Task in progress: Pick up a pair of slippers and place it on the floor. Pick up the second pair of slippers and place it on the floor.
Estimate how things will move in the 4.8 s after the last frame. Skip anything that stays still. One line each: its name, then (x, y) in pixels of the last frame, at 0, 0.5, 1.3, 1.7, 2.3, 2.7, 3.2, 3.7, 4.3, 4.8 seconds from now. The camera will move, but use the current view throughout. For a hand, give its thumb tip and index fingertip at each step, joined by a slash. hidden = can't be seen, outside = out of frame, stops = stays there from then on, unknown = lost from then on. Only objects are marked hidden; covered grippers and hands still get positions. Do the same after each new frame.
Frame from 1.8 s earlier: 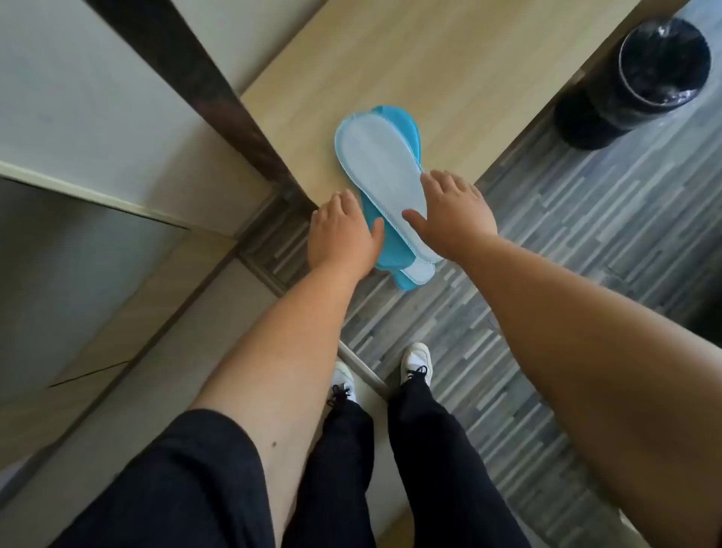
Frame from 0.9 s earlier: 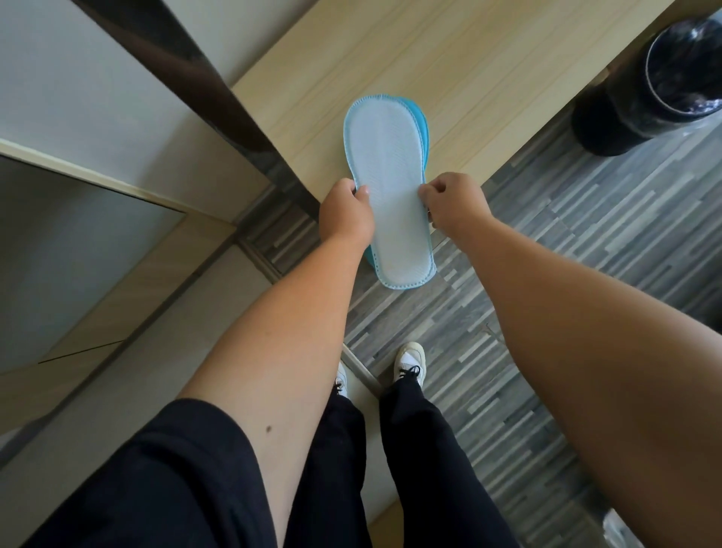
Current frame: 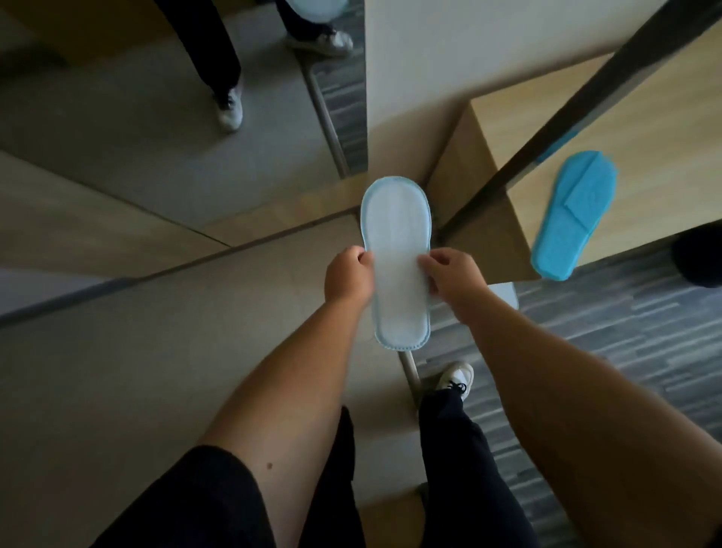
blue slipper with white sole: (398, 262) (311, 244) (346, 259) (352, 252) (351, 253) (348, 242) stops
left hand: (367, 254)/(370, 266) (317, 254)/(324, 258) (332, 257)/(334, 265) (337, 247)/(336, 253) (336, 248)/(335, 253) (329, 252)/(325, 250) (322, 260)/(318, 229) (395, 266)/(400, 228) (533, 259)/(534, 225) (563, 216)/(547, 208)
right hand: (418, 259)/(418, 264) (320, 263)/(327, 263) (354, 250)/(358, 251) (358, 244)/(364, 245) (360, 243)/(363, 246) (352, 242)/(358, 240) (344, 264)/(360, 237) (447, 272)/(478, 248) (573, 270)/(598, 257) (591, 231)/(597, 231)

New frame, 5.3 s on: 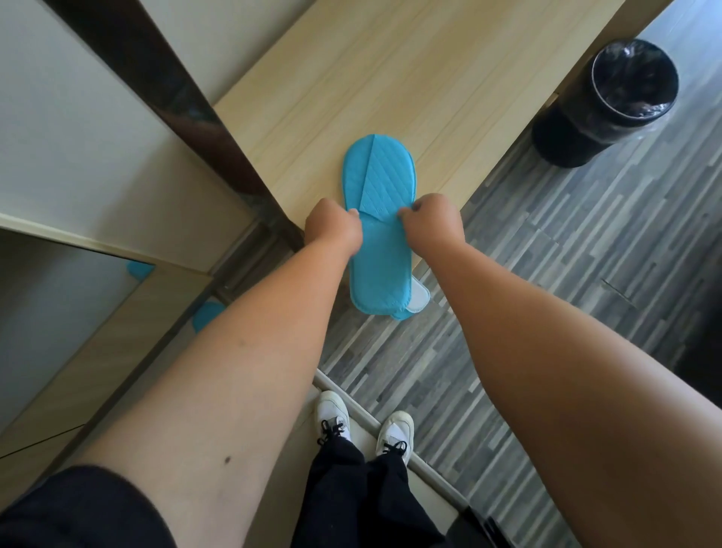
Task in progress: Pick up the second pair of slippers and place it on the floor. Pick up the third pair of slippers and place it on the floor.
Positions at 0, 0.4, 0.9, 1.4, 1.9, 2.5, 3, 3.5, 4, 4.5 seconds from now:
blue slipper with white sole: (380, 224) (378, 272) (275, 392) (130, 475) (183, 407) (194, 385) stops
left hand: (347, 209)/(340, 220) (348, 262)/(347, 275) (240, 395)/(242, 412) (95, 492)/(105, 496) (165, 420)/(170, 422) (175, 394)/(179, 398) (173, 394)/(177, 400) (139, 460)/(131, 453) (110, 497)/(91, 458) (265, 455)/(254, 416)
right hand: (408, 213)/(416, 225) (401, 258)/(405, 271) (287, 370)/(299, 377) (140, 453)/(149, 463) (187, 393)/(193, 395) (198, 371)/(204, 372) (196, 372)/(205, 365) (156, 433)/(154, 406) (144, 471)/(145, 421) (289, 441)/(306, 396)

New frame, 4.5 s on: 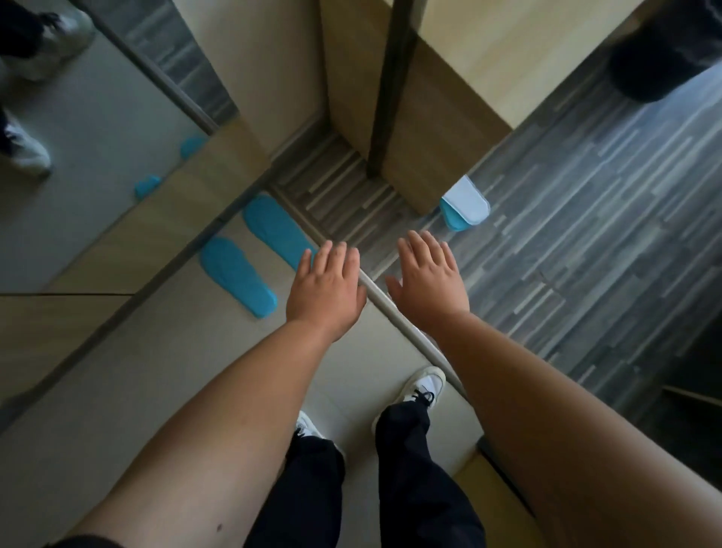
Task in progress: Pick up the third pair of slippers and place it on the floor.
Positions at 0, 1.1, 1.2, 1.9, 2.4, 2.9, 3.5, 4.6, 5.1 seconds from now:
blue slipper with white sole: (466, 201) (466, 201) (466, 201) (445, 179) (467, 183) (530, 220) (469, 254) (118, 385) (97, 391)
left hand: (363, 280)/(350, 246) (487, 213)/(469, 203) (484, 209)/(465, 201) (453, 197)/(443, 203) (459, 193)/(459, 199) (515, 214)/(509, 217) (447, 254)/(447, 263) (85, 411)/(96, 419) (86, 397)/(107, 392)
right hand: (385, 274)/(403, 236) (515, 204)/(527, 190) (509, 201)/(519, 188) (466, 180)/(468, 172) (486, 193)/(487, 192) (545, 232)/(549, 239) (488, 262)/(489, 268) (142, 372)/(149, 378) (104, 401)/(112, 400)

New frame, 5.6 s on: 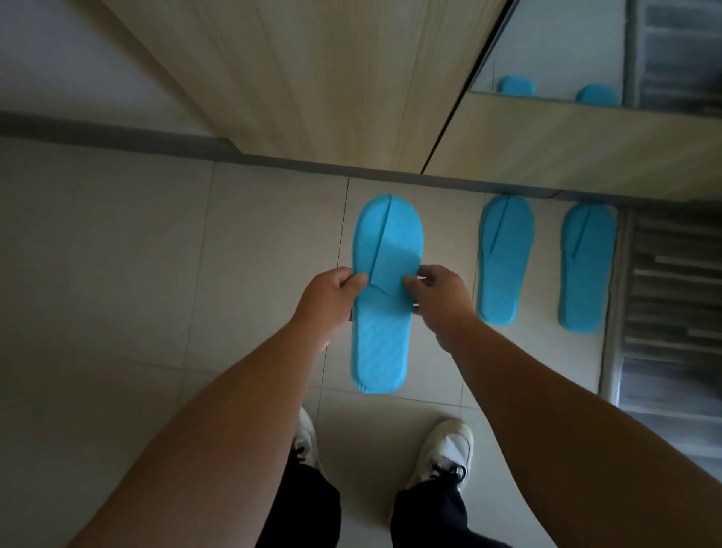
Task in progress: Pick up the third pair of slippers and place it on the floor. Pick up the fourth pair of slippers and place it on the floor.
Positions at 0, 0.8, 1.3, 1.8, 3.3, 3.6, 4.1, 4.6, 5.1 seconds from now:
blue slipper with white sole: (385, 293) (366, 246) (366, 245) (368, 236) stops
left hand: (364, 274)/(366, 289) (346, 232)/(341, 241) (347, 228)/(342, 236) (350, 255)/(337, 242) outside outside outside outside outside
right hand: (407, 278)/(409, 272) (384, 233)/(392, 231) (385, 233)/(391, 235) (390, 249)/(406, 230) outside outside outside outside outside

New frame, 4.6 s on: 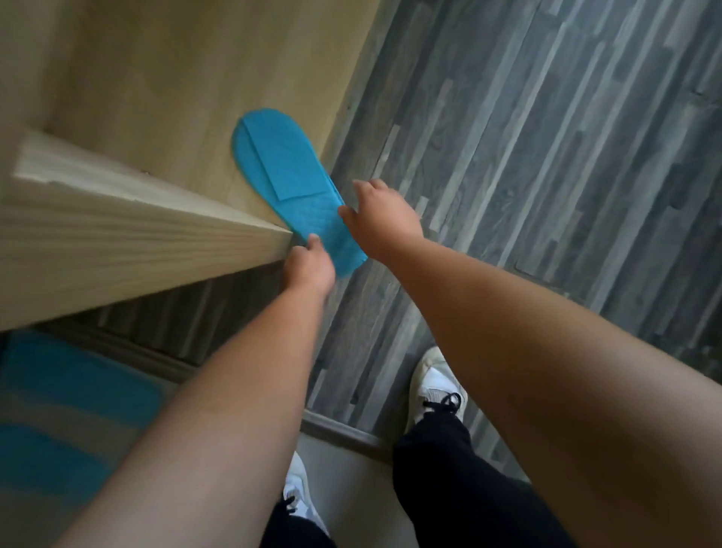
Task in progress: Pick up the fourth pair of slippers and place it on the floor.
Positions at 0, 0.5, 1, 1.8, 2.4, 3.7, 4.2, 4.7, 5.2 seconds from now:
blue slipper with white sole: (300, 192) (320, 199) (417, 267) outside outside outside outside outside outside
left hand: (309, 233)/(310, 255) (309, 224)/(320, 240) (379, 278)/(377, 271) outside outside outside outside outside outside
right hand: (342, 204)/(357, 192) (345, 196)/(347, 186) (445, 261)/(456, 281) (302, 541)/(321, 542) outside outside outside outside outside

